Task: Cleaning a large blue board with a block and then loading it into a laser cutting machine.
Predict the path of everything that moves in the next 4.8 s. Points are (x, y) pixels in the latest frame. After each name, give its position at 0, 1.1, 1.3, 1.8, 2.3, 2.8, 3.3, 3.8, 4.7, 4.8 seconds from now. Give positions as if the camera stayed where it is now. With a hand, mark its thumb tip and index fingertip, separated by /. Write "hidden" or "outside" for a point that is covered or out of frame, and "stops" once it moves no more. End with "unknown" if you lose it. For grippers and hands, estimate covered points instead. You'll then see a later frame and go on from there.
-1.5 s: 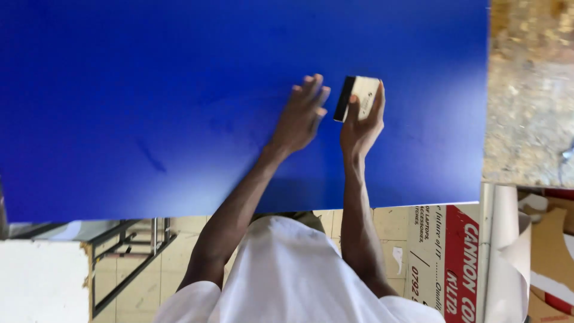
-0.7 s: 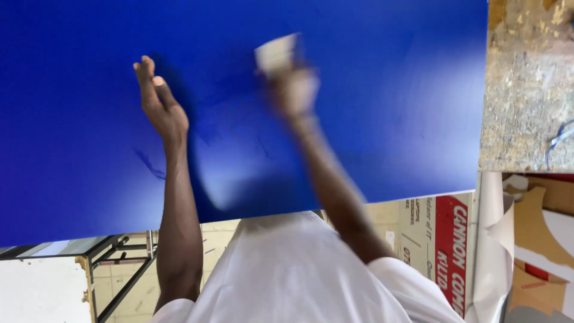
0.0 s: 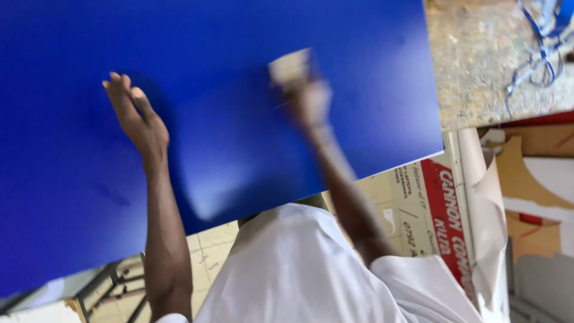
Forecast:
white squeegee block with black felt edge: (292, 69) (379, 9) (226, 101) (237, 34) outside outside (407, 50) (469, 132) (386, 201) (375, 234)
large blue board: (220, 103) (220, 103) (220, 103) (220, 103) (220, 103) (220, 103) (220, 103) (220, 103) (241, 125) (236, 135)
left hand: (134, 86)/(121, 70) (230, 91)/(224, 79) (207, 56)/(204, 43) (170, 55)/(139, 41) (247, 11)/outside (230, 5)/outside (398, 72)/(394, 84) (500, 72)/(502, 64) (349, 205)/(335, 202) (329, 225)/(314, 225)
right hand: (334, 67)/(328, 58) (364, 21)/(387, 3) (232, 107)/(238, 87) (227, 55)/(240, 36) outside outside (417, 44)/(412, 39) (473, 127)/(464, 124) (388, 201)/(397, 206) (377, 225)/(383, 227)

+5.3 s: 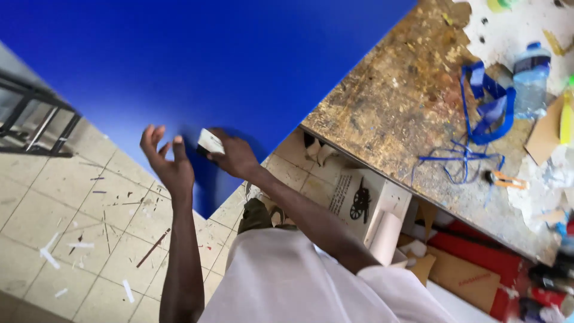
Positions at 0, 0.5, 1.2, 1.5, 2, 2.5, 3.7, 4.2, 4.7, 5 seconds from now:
white squeegee block with black felt edge: (211, 144) (339, 65) (234, 101) (320, 7) (252, 56) (339, 9) outside outside outside outside
left hand: (180, 138)/(153, 127) (239, 54)/(234, 42) (230, 28)/(227, 30) (204, 34)/(191, 25) (245, 10)/outside outside (194, 12)/(183, 3) (193, 11)/outside outside outside
right hand: (210, 155)/(212, 132) (332, 78)/(351, 72) (249, 101)/(253, 96) (332, 20)/(341, 15) (250, 66)/(255, 47) (337, 6)/(346, 2) outside outside outside outside

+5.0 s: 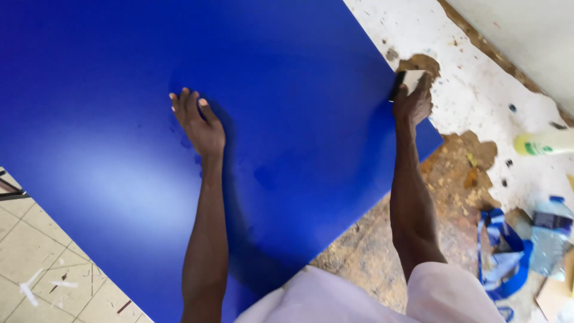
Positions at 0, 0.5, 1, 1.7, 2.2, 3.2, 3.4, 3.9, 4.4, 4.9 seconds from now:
white squeegee block with black felt edge: (410, 84) (250, 66) (326, 142) (316, 114) (382, 138) (416, 122) (305, 167) (334, 193) (214, 286) (228, 287)
left hand: (199, 102)/(196, 94) (193, 138)/(180, 126) (310, 133)/(315, 122) (323, 127)/(312, 108) (328, 124)/(320, 105) (179, 291)/(167, 285) (163, 314)/(151, 308) outside/(183, 314) outside (156, 289)/(171, 280)
right hand: (393, 82)/(415, 77) (245, 85)/(260, 58) (336, 148)/(349, 143) (316, 123)/(331, 107) (375, 142)/(402, 129) (412, 130)/(421, 116) (313, 182)/(311, 168) (322, 201)/(325, 195) (231, 292)/(226, 298) (228, 303)/(233, 297)

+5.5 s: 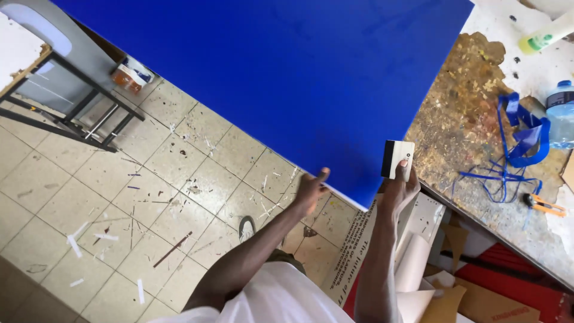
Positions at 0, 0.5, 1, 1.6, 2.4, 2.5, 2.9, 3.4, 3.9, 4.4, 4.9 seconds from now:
white squeegee block with black felt edge: (398, 160) (376, 124) (118, 22) outside (179, 20) (211, 43) outside outside outside outside outside
large blue board: (296, 63) (265, 66) stops
left hand: (326, 171)/(325, 175) (251, 139)/(249, 136) (105, 6)/(109, 4) outside outside outside outside outside outside outside outside
right hand: (403, 161)/(399, 158) (377, 125)/(373, 126) (137, 41)/(130, 31) outside (170, 35)/(172, 30) (198, 55)/(198, 49) (159, 20)/(163, 15) outside outside outside outside

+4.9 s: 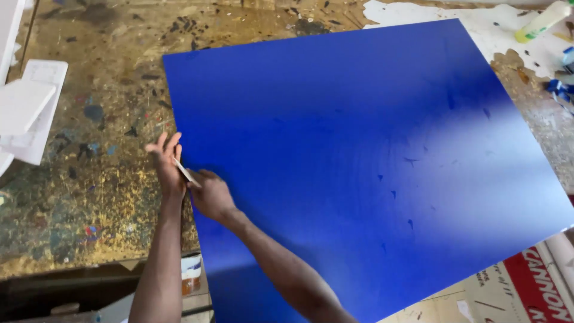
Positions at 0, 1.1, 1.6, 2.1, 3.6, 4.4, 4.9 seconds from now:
white squeegee block with black felt edge: (186, 173) (220, 131) (354, 88) (343, 65) (200, 40) (103, 148) (259, 261)
left hand: (149, 150)/(165, 135) (152, 112)/(166, 103) (166, 92)/(161, 83) (156, 83)/(153, 73) (123, 66)/(120, 62) (81, 149)/(108, 145) (126, 302)/(100, 292)
right hand: (199, 181)/(198, 173) (243, 145)/(241, 136) (349, 108)/(351, 102) (347, 78)/(347, 76) (202, 53)/(200, 47) (97, 149)/(106, 146) (269, 267)/(265, 256)

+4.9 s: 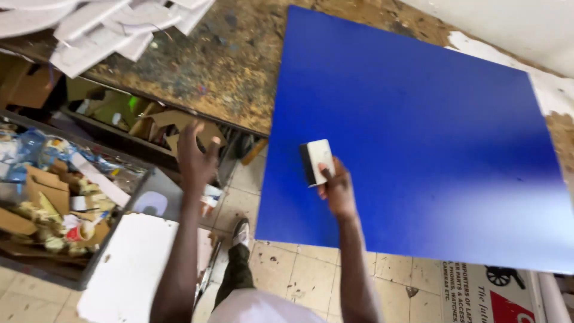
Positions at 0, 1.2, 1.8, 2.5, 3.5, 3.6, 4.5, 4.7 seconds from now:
white squeegee block with black felt edge: (317, 162) outside outside outside stops
left hand: (215, 147)/(205, 129) outside outside outside outside outside outside/(551, 320) outside
right hand: (324, 169)/(321, 164) outside outside outside outside outside outside (520, 307)/(500, 287)

